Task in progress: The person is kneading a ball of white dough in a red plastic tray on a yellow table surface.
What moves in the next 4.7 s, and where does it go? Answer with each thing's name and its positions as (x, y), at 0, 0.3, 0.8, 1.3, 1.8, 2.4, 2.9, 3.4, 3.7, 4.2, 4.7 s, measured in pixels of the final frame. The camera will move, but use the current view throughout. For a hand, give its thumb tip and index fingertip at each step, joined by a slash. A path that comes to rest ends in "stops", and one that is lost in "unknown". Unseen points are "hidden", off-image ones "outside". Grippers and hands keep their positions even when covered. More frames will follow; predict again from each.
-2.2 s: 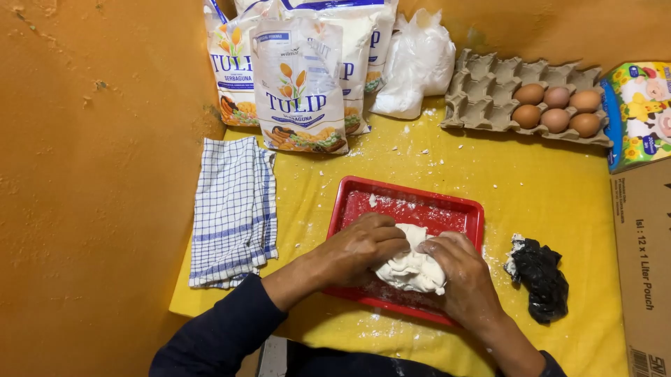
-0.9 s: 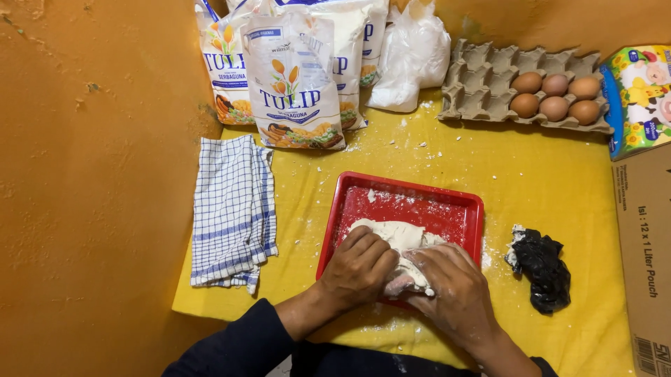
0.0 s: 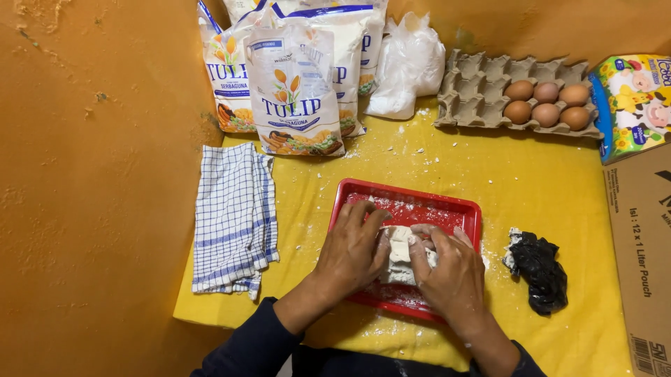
left hand: (386, 235)/(385, 215) (388, 236)/(381, 236) (392, 219)/(382, 237) (386, 209)/(379, 237) (375, 238)/(375, 240) (390, 220)/(371, 241) (397, 272)/(400, 219) (395, 262)/(398, 220) (390, 244)/(400, 216) (394, 285)/(403, 215) (395, 254)/(396, 211)
right hand: (418, 241)/(416, 231) (403, 241)/(404, 215) (404, 215)/(409, 248) (407, 208)/(414, 243) (392, 242)/(400, 217) (397, 215)/(411, 242) (417, 264)/(419, 219) (435, 273)/(421, 218) (434, 263)/(429, 224) (414, 286)/(419, 214) (418, 250)/(422, 219)

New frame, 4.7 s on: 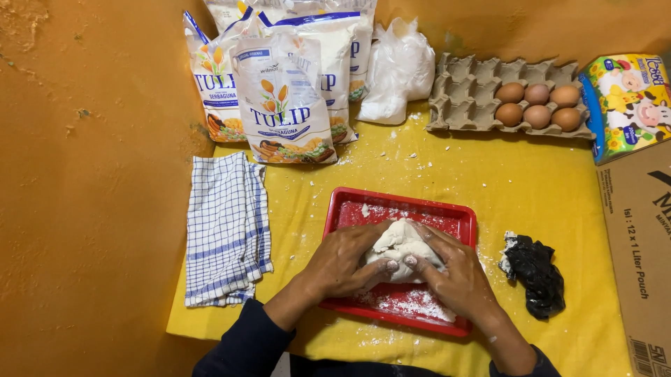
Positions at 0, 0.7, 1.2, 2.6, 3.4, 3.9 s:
ball of white dough: (403, 251) (403, 253) (394, 243) (419, 260) (409, 250) (400, 250)
left hand: (390, 262)/(390, 218) (392, 297)/(388, 220) (379, 254)/(387, 212) (409, 300)/(401, 216) (398, 298)/(391, 213) (391, 280)/(389, 205)
right hand: (413, 257)/(418, 225) (408, 290)/(409, 223) (387, 282)/(400, 213) (434, 286)/(422, 208) (397, 284)/(436, 210) (411, 264)/(415, 220)

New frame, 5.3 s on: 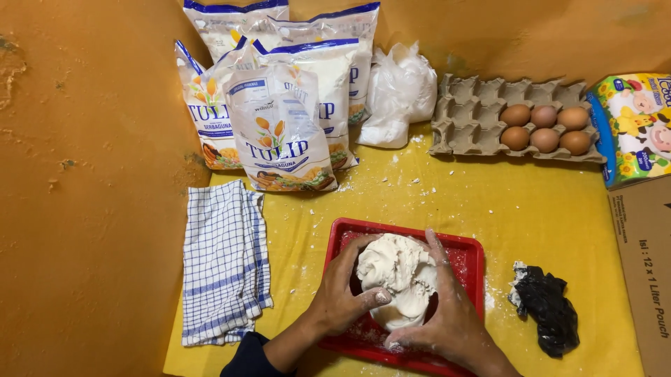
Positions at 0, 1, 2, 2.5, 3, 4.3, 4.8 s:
ball of white dough: (396, 276) (397, 291) (398, 284) (397, 282) (414, 311) (399, 289) (400, 280)
left hand: (387, 294)/(379, 239) (373, 285)/(383, 245) (390, 315)/(380, 254) (380, 319)/(378, 249) (410, 364)/(392, 271) (391, 265)/(400, 256) (386, 246)/(386, 265)
right hand: (382, 342)/(432, 231) (417, 290)/(411, 262) (430, 311)/(416, 252) (432, 309)/(422, 245) (437, 351)/(431, 260) (404, 258)/(397, 251) (413, 249)/(407, 270)

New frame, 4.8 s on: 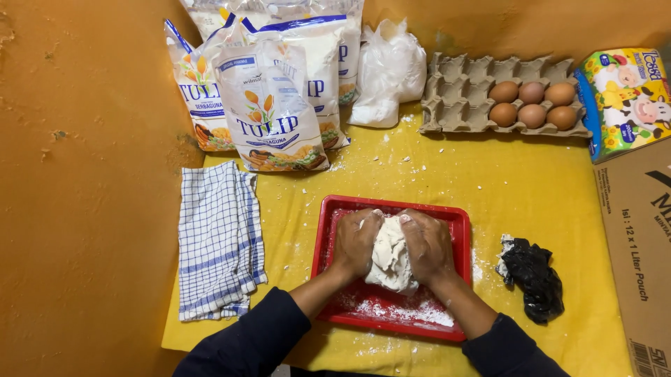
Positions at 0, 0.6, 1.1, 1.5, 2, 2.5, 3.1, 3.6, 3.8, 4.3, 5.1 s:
ball of white dough: (391, 253) (395, 262) (393, 250) (387, 249) (384, 253) (389, 253) (393, 252) (388, 263) (387, 272) (382, 266) (391, 258)
left hand: (377, 222)/(378, 240) (388, 246)/(397, 227) (381, 222)/(389, 226) (377, 216)/(380, 239) (379, 214)/(376, 237) (386, 234)/(381, 232) (369, 302)/(377, 214) (375, 283)/(373, 219) (376, 290)/(357, 236) (378, 274)/(379, 242) (377, 215)/(371, 240)
right hand: (403, 223)/(399, 244) (397, 271)/(398, 232) (396, 238)/(394, 231) (398, 229)/(395, 230) (398, 222)/(395, 233) (398, 242)/(392, 222) (410, 302)/(404, 199) (404, 302)/(400, 212) (402, 302)/(405, 236) (386, 267)/(394, 228) (403, 213)/(397, 239)

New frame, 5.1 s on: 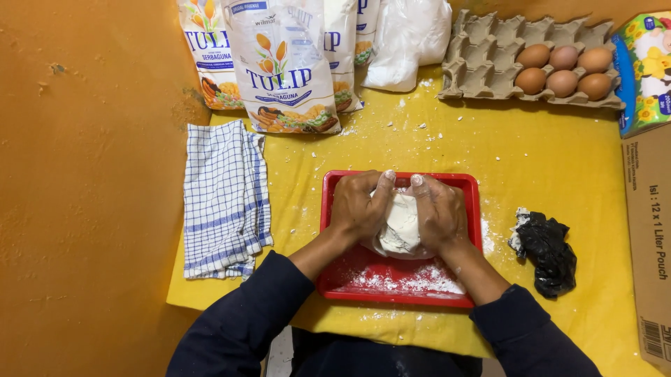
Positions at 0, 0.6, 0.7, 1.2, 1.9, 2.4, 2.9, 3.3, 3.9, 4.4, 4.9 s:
left hand: (389, 178)/(381, 204) (388, 228)/(396, 202) (394, 226)/(400, 193) (396, 181)/(386, 194) (392, 220)/(387, 174) (398, 235)/(366, 169) (366, 232)/(374, 177) (376, 225)/(372, 174) (373, 232)/(383, 190) (379, 250)/(390, 181) (388, 224)/(394, 190)
right hand: (417, 176)/(408, 205) (412, 221)/(405, 204) (408, 224)/(407, 202) (424, 183)/(410, 203) (416, 225)/(417, 181) (403, 251)/(425, 190) (387, 254)/(413, 196) (390, 232)/(416, 197) (401, 257)/(415, 192) (402, 253)/(404, 206) (407, 233)/(412, 208)

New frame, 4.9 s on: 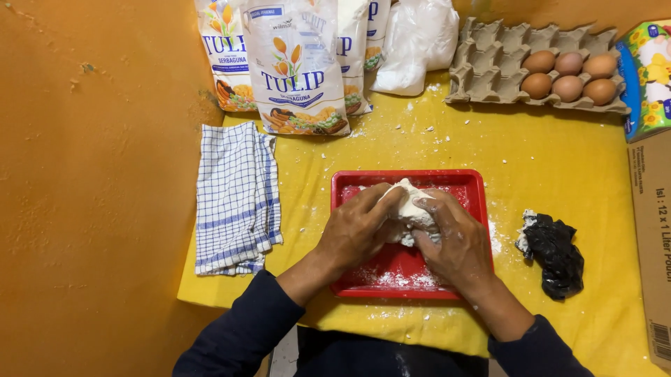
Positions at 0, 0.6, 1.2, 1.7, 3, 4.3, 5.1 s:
ball of white dough: (411, 213) (408, 215) (411, 223) (414, 242) (411, 207) (417, 211) (415, 216)
left hand: (397, 223)/(404, 189) (387, 239)/(399, 188) (389, 242)/(397, 226) (414, 253)/(402, 206) (408, 175)/(399, 185) (398, 232)/(401, 175) (397, 209)/(405, 205)
right hand: (416, 231)/(421, 206) (414, 241)/(425, 202) (430, 250)/(425, 224) (427, 249)/(436, 211) (416, 175)/(426, 196) (429, 231)/(438, 166) (433, 227)/(444, 210)

